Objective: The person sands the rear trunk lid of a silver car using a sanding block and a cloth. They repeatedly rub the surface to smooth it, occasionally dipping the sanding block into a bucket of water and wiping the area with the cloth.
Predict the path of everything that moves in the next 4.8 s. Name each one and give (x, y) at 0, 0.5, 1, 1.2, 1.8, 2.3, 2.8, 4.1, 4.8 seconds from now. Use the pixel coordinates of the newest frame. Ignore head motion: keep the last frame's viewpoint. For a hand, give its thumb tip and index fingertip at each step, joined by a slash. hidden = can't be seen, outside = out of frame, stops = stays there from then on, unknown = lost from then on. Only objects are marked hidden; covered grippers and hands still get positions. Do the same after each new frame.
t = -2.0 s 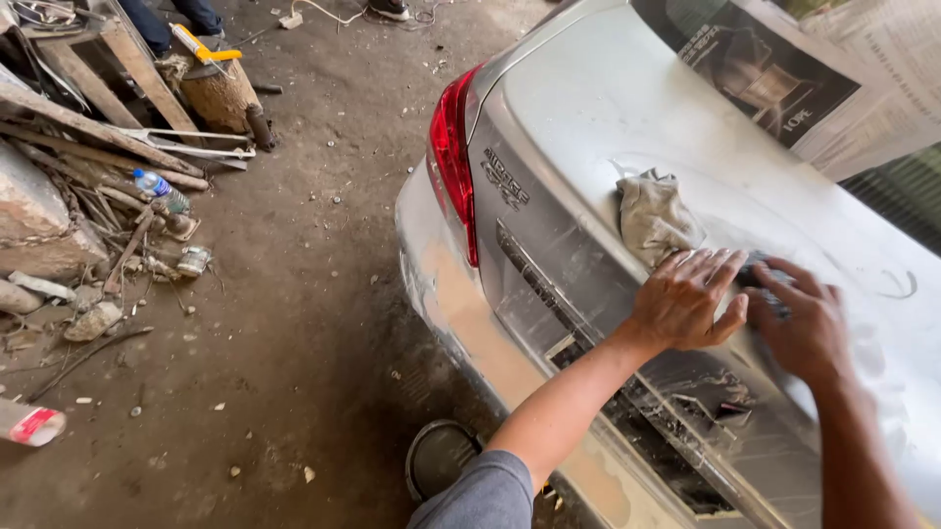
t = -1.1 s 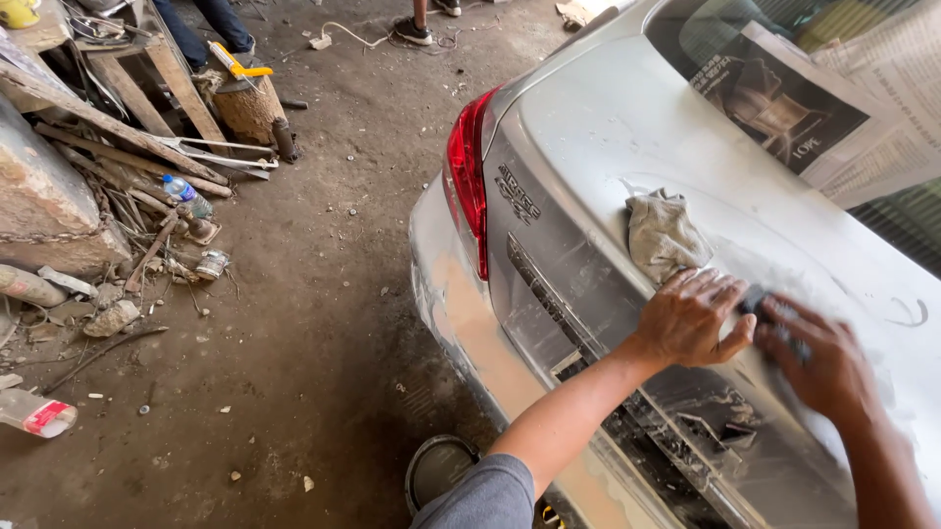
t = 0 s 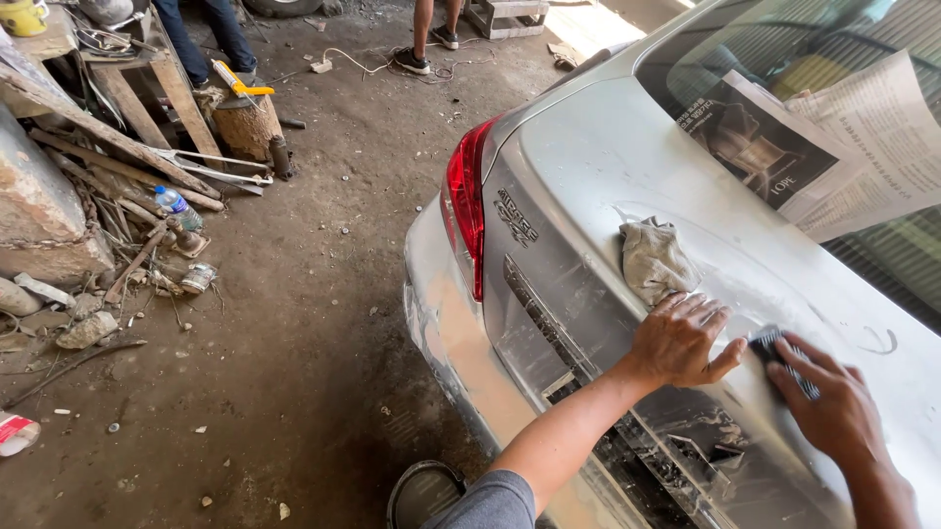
black patterned sanding block: (782, 361) (766, 352) (780, 389) (759, 350) (816, 399) (841, 425) (857, 429) (854, 423) (857, 420)
left hand: (740, 337)/(724, 304) (737, 340)/(718, 320) (733, 337)/(721, 317) (736, 337)/(723, 318) (736, 337)/(727, 316) (757, 372)/(743, 313) (764, 385)/(763, 332) (774, 408)/(771, 355) (792, 408)/(781, 351)
right hand: (769, 367)/(771, 342) (765, 369)/(768, 345) (772, 395)/(775, 365) (763, 365)/(766, 345) (794, 401)/(801, 374) (833, 430)/(854, 418) (843, 427)/(869, 423) (836, 423)/(863, 413) (841, 419)/(867, 413)

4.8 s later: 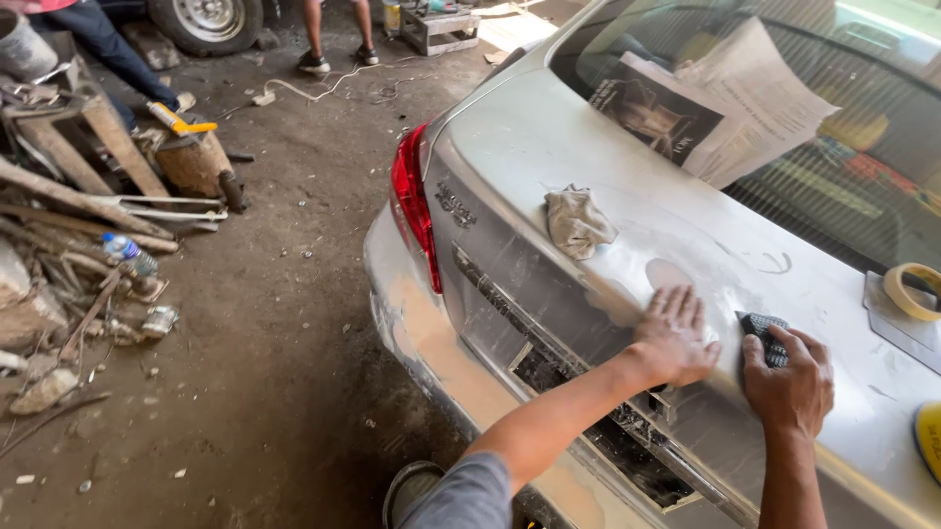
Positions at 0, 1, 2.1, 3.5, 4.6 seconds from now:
left hand: (715, 337)/(701, 292) (557, 107)/(546, 124) (682, 298)/(667, 260) (705, 362)/(697, 314) (707, 355)/(691, 307)

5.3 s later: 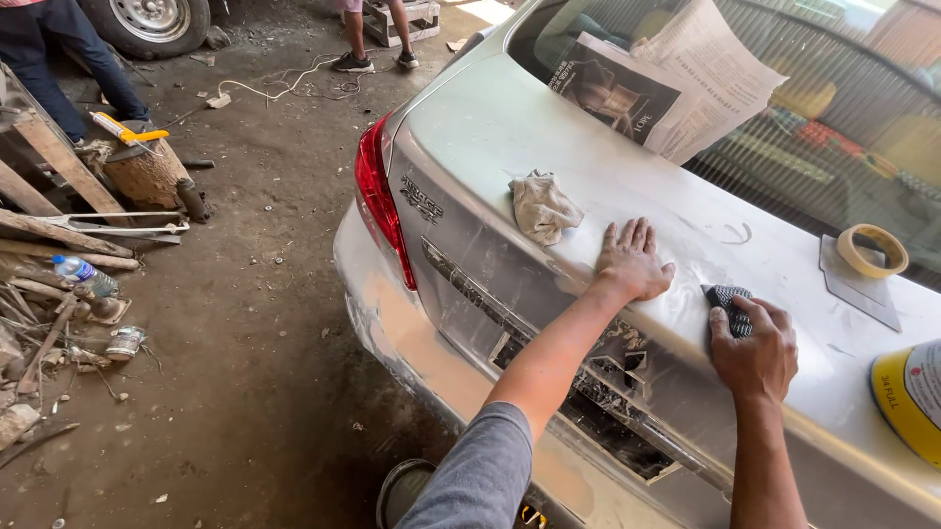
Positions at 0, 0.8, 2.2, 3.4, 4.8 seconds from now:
black patterned sanding block: (731, 309) (734, 308) (686, 292) (654, 289) (664, 286)
left hand: (670, 264)/(650, 222) (669, 286)/(648, 240) (617, 263)/(615, 231) (621, 266)/(615, 243) (625, 261)/(618, 242)
right hand: (720, 310)/(739, 297) (723, 310)/(741, 303) (673, 306)/(676, 285) (651, 299)/(650, 274) (663, 298)/(664, 273)

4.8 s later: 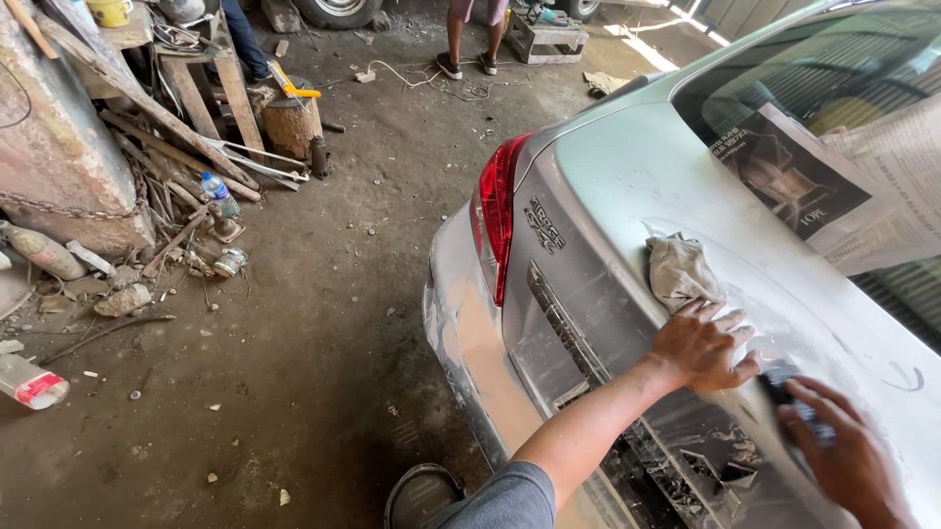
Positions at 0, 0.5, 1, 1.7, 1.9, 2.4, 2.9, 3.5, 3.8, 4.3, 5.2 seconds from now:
black patterned sanding block: (794, 398) (785, 376) (815, 413) (825, 412) (773, 395) (815, 403) (784, 370) (820, 402) (813, 404) (765, 382) (771, 359)
left hand: (756, 356)/(749, 332) (754, 360)/(748, 334) (752, 361)/(746, 336) (757, 359)/(748, 336) (754, 356)/(745, 334) (756, 357)/(747, 335) (754, 357)/(746, 336) (749, 355)/(743, 331) (746, 353)/(743, 328) (737, 353)/(737, 330) (749, 354)/(740, 320)
right hand: (789, 411)/(796, 383) (786, 395)/(794, 373) (801, 421)/(804, 397) (800, 410)/(810, 394) (757, 395)/(763, 377) (790, 402)/(801, 385) (775, 380)/(787, 369) (792, 401)/(803, 387) (789, 406)/(796, 386) (764, 398)/(766, 379) (765, 379)/(771, 360)

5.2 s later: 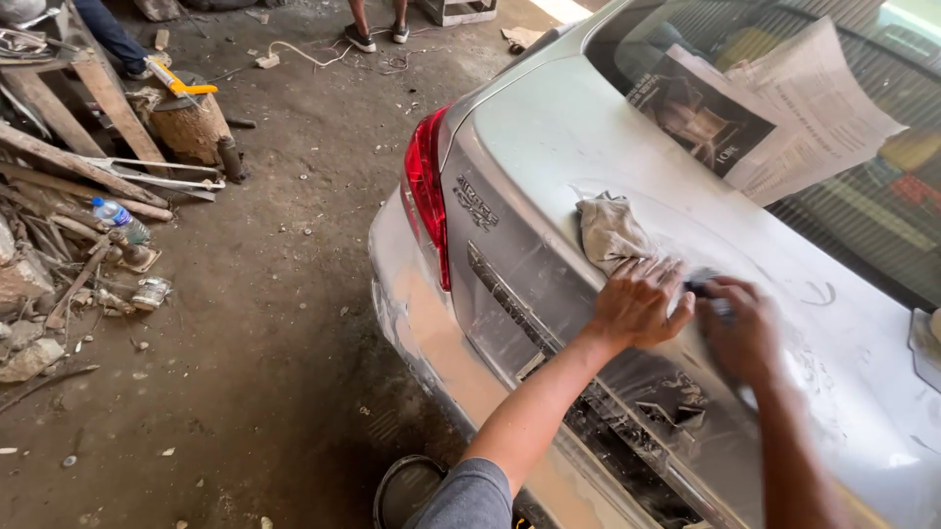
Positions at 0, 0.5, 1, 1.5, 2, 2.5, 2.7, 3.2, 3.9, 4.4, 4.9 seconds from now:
black patterned sanding block: (710, 295) (723, 328) (720, 300) (714, 333) (732, 301) (706, 323) (712, 293) (715, 337) (713, 329) (749, 336) (727, 314)
left hand: (691, 295)/(680, 263) (693, 296)/(680, 268) (694, 295)/(675, 270) (695, 296)/(677, 271) (697, 296)/(675, 270) (696, 294)/(676, 269) (696, 296)/(674, 272) (694, 294)/(673, 272) (696, 294)/(674, 271) (697, 295)/(675, 275) (694, 295)/(666, 292)
right hand: (707, 315)/(711, 296) (708, 330)/(710, 307) (709, 317)/(712, 299) (705, 332)/(704, 307) (712, 319)/(714, 300) (702, 335)/(703, 314) (702, 316)/(704, 294) (708, 336)/(709, 315) (704, 332)/(710, 313) (727, 339)/(731, 321) (725, 328)/(730, 311)

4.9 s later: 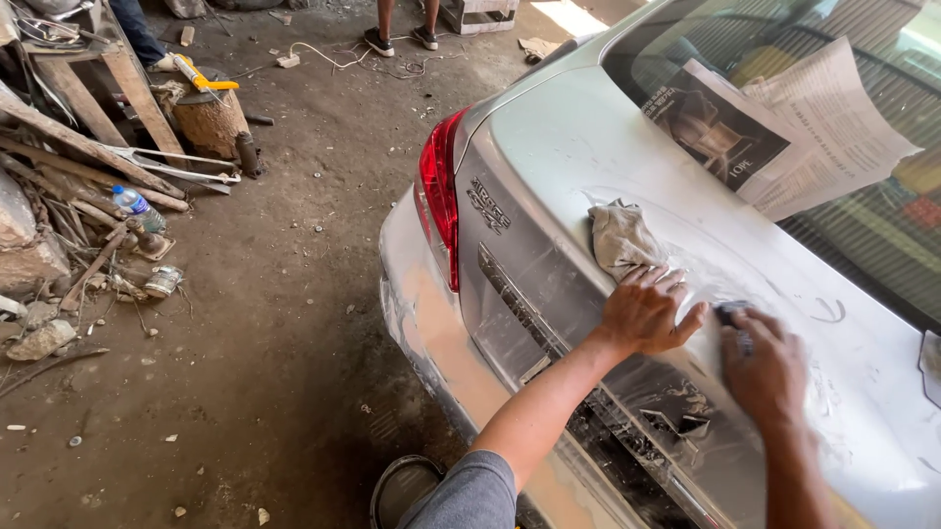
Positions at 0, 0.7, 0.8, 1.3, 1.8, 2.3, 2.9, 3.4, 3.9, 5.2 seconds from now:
black patterned sanding block: (737, 326) (718, 316) (696, 335) (761, 350) (724, 328) (719, 353) (720, 336) (748, 318) (692, 313) (647, 275)
left hand: (704, 305)/(676, 302) (701, 306)/(679, 293) (701, 308)/(679, 293) (701, 307)/(678, 297) (703, 307)/(676, 296) (702, 305)/(680, 293) (704, 300)/(688, 286) (691, 295)/(681, 276) (693, 293)/(687, 246) (667, 306)/(681, 290)
right hand: (734, 341)/(739, 324) (714, 339)/(714, 318) (700, 354)/(698, 331) (735, 354)/(733, 332) (720, 345)/(722, 327) (716, 360)/(715, 337) (726, 350)/(727, 325) (725, 333)/(724, 312) (685, 313)/(684, 281) (720, 310)/(730, 312)

